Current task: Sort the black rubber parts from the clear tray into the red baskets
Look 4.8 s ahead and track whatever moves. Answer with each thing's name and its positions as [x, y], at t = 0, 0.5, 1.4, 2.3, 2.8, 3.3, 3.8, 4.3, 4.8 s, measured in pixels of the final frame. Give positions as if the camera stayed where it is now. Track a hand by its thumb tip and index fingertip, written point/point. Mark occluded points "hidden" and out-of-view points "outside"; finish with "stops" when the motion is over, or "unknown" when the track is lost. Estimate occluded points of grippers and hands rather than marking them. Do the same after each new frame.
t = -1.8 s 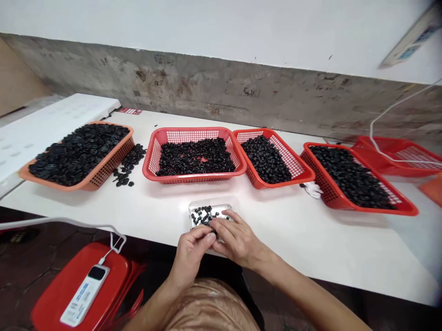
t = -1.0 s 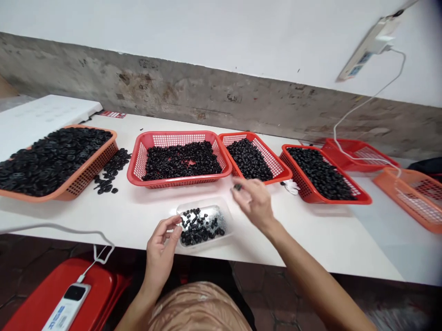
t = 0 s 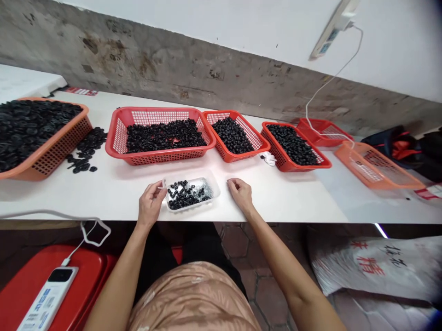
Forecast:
right hand: [230, 181]/[227, 183] [224, 180]/[227, 183] [226, 183]/[224, 184] [227, 185]/[224, 186] [208, 179]/[205, 180] [194, 185]/[193, 186] [196, 186]/[192, 186] [194, 190]/[190, 193] [174, 201]/[173, 201]

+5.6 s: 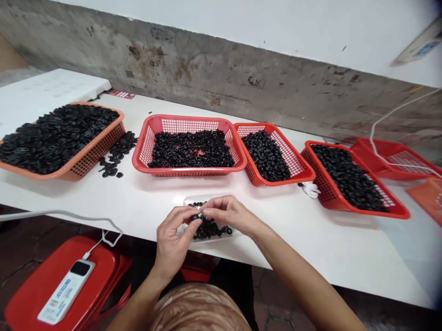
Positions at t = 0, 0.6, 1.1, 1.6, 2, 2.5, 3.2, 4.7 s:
small black rubber part: [198, 215] [199, 222] [199, 222] [215, 219] [215, 218] [213, 218] [210, 216] [203, 219]
left hand: [197, 219]/[200, 213] [197, 224]/[204, 223] [199, 225]/[200, 221] [211, 222]/[218, 218] [210, 218]/[214, 221] [208, 217]/[212, 219] [205, 221]/[211, 220] [206, 220]/[201, 205]
right hand: [204, 209]/[204, 214] [231, 203]/[226, 205] [223, 209]/[221, 209] [215, 221]/[216, 226] [219, 222]/[216, 220] [215, 218]/[213, 228] [217, 221]/[211, 224] [215, 235]/[204, 215]

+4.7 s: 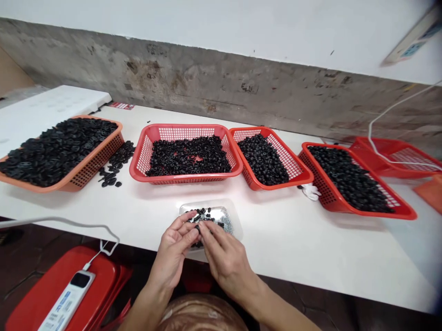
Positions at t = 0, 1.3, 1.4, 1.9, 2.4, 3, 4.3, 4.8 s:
small black rubber part: [198, 227] [198, 232] [202, 230] [206, 233] [205, 231] [207, 232] [210, 235] [209, 236]
left hand: [200, 228]/[196, 212] [199, 228]/[202, 227] [201, 228]/[205, 225] [207, 231]/[208, 228] [207, 232]/[206, 221] [209, 233]/[205, 217] [210, 237]/[216, 229] [212, 238]/[217, 234]
right hand: [210, 243]/[198, 223] [213, 214]/[207, 214] [212, 217]/[206, 212] [210, 234]/[203, 218] [214, 228]/[204, 227] [216, 234]/[206, 226] [217, 236]/[208, 232] [222, 237]/[209, 234]

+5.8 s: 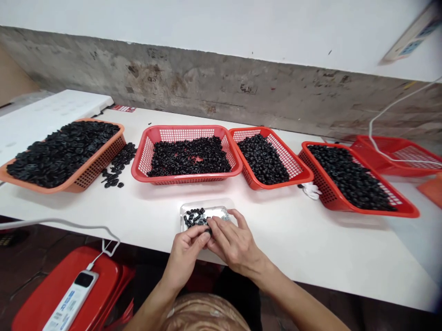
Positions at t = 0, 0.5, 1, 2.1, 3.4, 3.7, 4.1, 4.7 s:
left hand: [210, 234]/[214, 226] [209, 229]/[213, 223] [209, 230]/[214, 226] [215, 230]/[222, 228] [197, 224]/[202, 217] [188, 224]/[195, 213] [188, 223]/[195, 215] [183, 224]/[190, 218]
right hand: [208, 237]/[205, 222] [209, 234]/[204, 221] [216, 230]/[206, 226] [205, 242]/[212, 231] [236, 203]/[234, 198] [233, 213]/[227, 211] [212, 215]/[205, 219] [194, 227]/[191, 227]

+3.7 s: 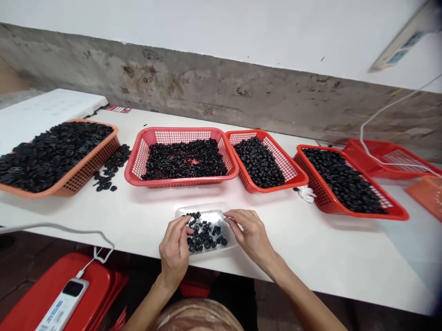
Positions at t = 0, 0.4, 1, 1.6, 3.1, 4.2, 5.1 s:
left hand: [183, 229]/[190, 218] [183, 229]/[190, 220] [178, 230]/[185, 223] [182, 232]/[190, 224] [191, 235]/[186, 231] [197, 232]/[202, 227] [197, 230]/[202, 231]
right hand: [229, 218]/[223, 216] [208, 220]/[200, 224] [189, 232]/[186, 232] [189, 230]/[190, 232] [205, 224]/[205, 229] [202, 227]/[197, 234] [206, 231]/[198, 230]

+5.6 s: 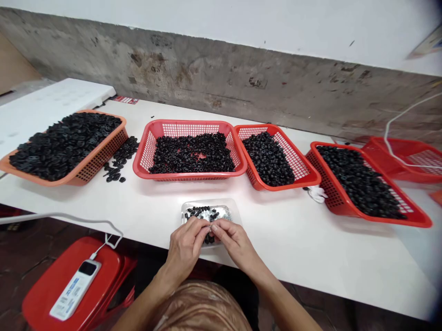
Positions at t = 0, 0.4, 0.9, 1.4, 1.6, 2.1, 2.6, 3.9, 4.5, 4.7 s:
small black rubber part: [210, 225] [209, 223] [209, 224] [209, 225] [210, 226] [210, 223] [211, 225] [196, 235] hidden hidden
left hand: [206, 228]/[213, 228] [203, 224]/[206, 231] [205, 228]/[210, 227] [205, 230]/[210, 227] [206, 226]/[206, 238] [208, 227]/[210, 237] [208, 224]/[212, 229] [195, 235]/[194, 218] [196, 246]/[199, 237] unknown
right hand: [213, 225]/[210, 237] [216, 226]/[208, 227] [215, 224]/[209, 227] [212, 223]/[209, 234] [216, 227]/[210, 227] [216, 225]/[211, 225] [225, 221]/[219, 218] [208, 247]/[199, 228] [206, 226]/[199, 226] unknown

